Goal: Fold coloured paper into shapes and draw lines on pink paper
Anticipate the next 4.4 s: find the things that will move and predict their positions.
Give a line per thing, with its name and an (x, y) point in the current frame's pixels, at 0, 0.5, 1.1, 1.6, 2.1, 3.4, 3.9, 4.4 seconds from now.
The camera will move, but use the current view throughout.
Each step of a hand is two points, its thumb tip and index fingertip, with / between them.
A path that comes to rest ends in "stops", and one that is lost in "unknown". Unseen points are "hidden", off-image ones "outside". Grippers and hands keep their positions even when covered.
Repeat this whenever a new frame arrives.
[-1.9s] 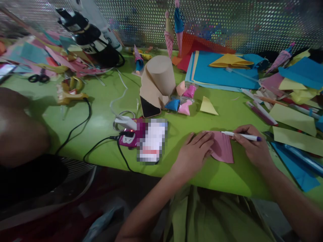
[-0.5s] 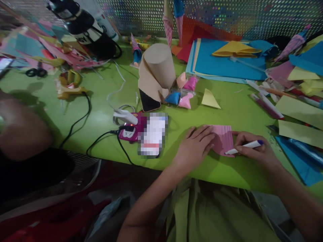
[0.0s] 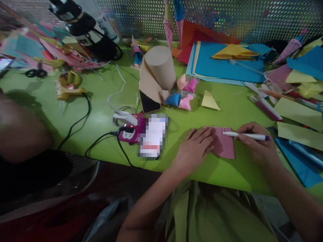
white pen with purple end: (246, 136) (240, 132) (241, 142) (242, 150) (239, 132) (239, 149) (238, 139) (237, 130)
right hand: (238, 135)/(238, 134) (232, 130)/(233, 130) (232, 140)/(234, 143) (232, 149)/(236, 154) (231, 131)/(231, 130) (230, 148)/(232, 151) unknown

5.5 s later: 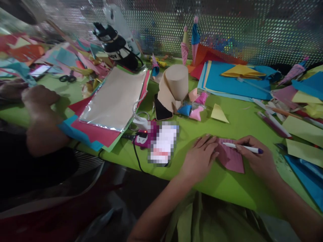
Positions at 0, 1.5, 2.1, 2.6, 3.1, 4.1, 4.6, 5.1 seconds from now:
white pen with purple end: (243, 147) (244, 149) (239, 146) (240, 148) (243, 158) (236, 145) (237, 149) (241, 156)
right hand: (237, 145)/(236, 147) (237, 147)/(236, 147) (233, 144)/(232, 143) (234, 146)/(234, 147) (235, 156)/(236, 159) (231, 145)/(230, 143) (230, 148)/(230, 148) (233, 154)/(234, 158)

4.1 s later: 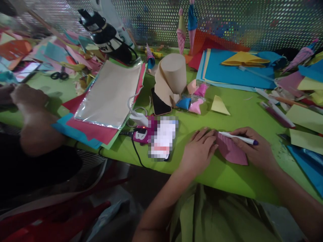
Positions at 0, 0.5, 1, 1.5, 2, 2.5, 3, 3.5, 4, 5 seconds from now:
white pen with purple end: (238, 138) (239, 142) (242, 149) (248, 142) (244, 137) (236, 140) (235, 140) (238, 139) (236, 140) (259, 141)
left hand: (217, 145)/(218, 139) (217, 145)/(218, 138) (216, 144)/(217, 139) (216, 148)/(219, 140) (221, 162)/(224, 154) (222, 163)/(223, 155) (222, 162)/(222, 157) (220, 160)/(221, 154) (221, 158)/(220, 153) (218, 156)/(220, 153)
right hand: (233, 138)/(231, 136) (232, 141)/(232, 140) (235, 147)/(235, 150) (244, 138)/(242, 140) (238, 136)/(238, 136) (230, 139)/(229, 137) (229, 140)/(227, 138) (232, 138)/(231, 137) (230, 139)/(229, 138) (251, 137)/(251, 141)

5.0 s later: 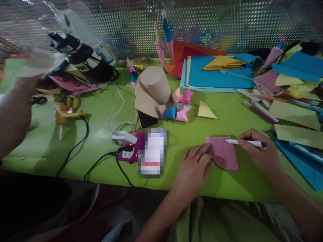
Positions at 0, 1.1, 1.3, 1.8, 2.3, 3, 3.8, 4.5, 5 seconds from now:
white pen with purple end: (246, 143) (255, 141) (240, 145) (226, 148) (235, 147) (255, 143) (242, 147) (230, 151) (248, 147)
left hand: (210, 163)/(212, 159) (211, 169)/(216, 158) (213, 169)/(215, 160) (213, 169)/(214, 161) (212, 168)/(215, 159) (210, 168)/(215, 158) (215, 174)/(217, 164) stops
right hand: (239, 139)/(239, 143) (245, 137)/(246, 140) (233, 142)/(233, 144) (220, 147)/(219, 147) (229, 145)/(229, 147) (245, 140)/(248, 144) unknown

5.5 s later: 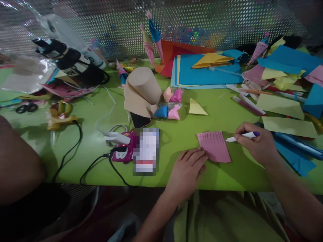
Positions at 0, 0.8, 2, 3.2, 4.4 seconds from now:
white pen with purple end: (243, 137) (219, 146) (242, 139) (220, 148) (246, 144)
left hand: (204, 166)/(209, 156) (207, 168)/(208, 159) (203, 167)/(209, 156) (209, 175)/(212, 162) (208, 174)/(212, 160)
right hand: (234, 135)/(236, 139) (212, 145)/(213, 148) (234, 137)/(237, 141) (213, 148)/(215, 150) (237, 142)/(240, 146)

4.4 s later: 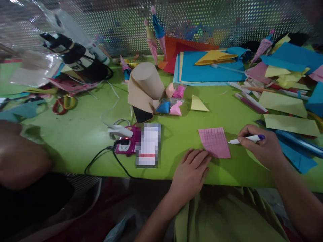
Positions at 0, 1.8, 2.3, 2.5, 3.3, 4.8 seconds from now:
white pen with purple end: (247, 140) (244, 143) (221, 130) (234, 149) (229, 157) (256, 156)
pink paper with drawn lines: (215, 143) (222, 149) (217, 148) stops
left hand: (208, 168)/(212, 155) (210, 170)/(213, 157) (212, 174)/(215, 160) (212, 174)/(214, 160) (210, 172)/(214, 160) (209, 170)/(214, 160)
right hand: (238, 138)/(241, 142) (239, 139)/(237, 139) (219, 130)/(218, 130) (224, 146)/(225, 145) (219, 156)/(222, 156) (246, 152)/(248, 155)

